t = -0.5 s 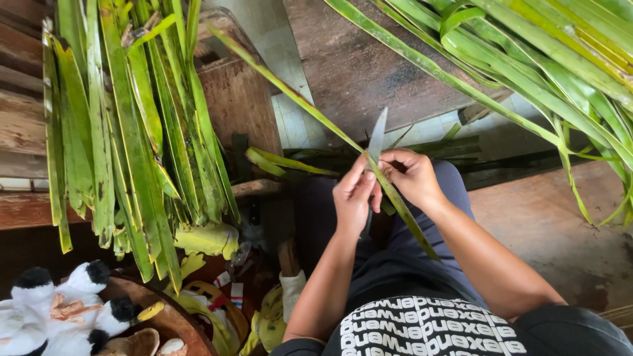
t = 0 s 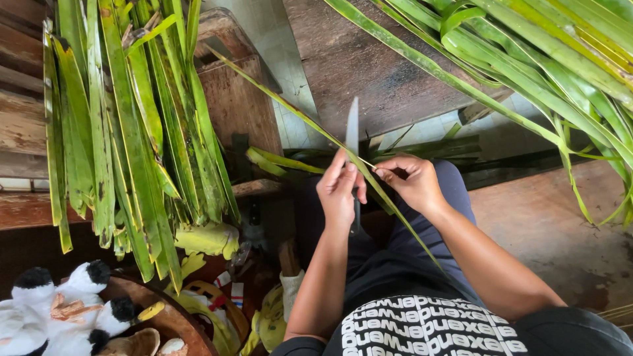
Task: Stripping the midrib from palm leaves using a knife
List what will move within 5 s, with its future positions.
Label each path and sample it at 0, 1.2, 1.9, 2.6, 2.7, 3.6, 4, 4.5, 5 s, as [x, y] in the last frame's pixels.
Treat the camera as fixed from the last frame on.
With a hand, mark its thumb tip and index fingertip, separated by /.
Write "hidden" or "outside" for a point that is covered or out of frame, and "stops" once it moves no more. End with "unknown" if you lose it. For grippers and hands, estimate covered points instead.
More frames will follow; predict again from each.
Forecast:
black-handled kitchen knife: [352, 153] [364, 154] [365, 161] [366, 159] [366, 158] [362, 157] [373, 160] [371, 161] [361, 156]
long green palm leaf: [351, 156] [370, 163] [380, 175] [385, 179] [387, 180] [392, 185] [399, 185] stops
left hand: [351, 167]/[340, 146] [365, 171]/[355, 148] [366, 172]/[357, 152] [367, 169]/[355, 149] [368, 169]/[356, 150] [363, 168]/[350, 150] [375, 172]/[363, 152] [372, 173]/[361, 152] [363, 166]/[352, 146]
right hand: [380, 173]/[377, 168] [388, 170]/[385, 165] [382, 169]/[380, 165] [386, 166]/[383, 164] [388, 167]/[385, 164] [387, 168]/[385, 163] [381, 163]/[377, 158] [382, 165]/[379, 162] [372, 155]/[369, 151]

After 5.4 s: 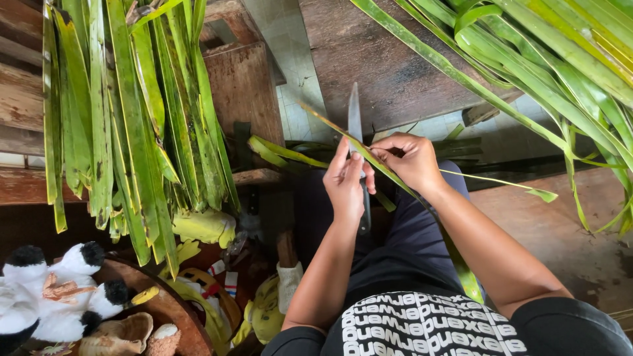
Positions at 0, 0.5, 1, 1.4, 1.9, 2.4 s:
right hand: [375, 154]/[373, 149] [363, 146]/[358, 142] [374, 154]/[370, 148] [360, 149]/[356, 144] stops

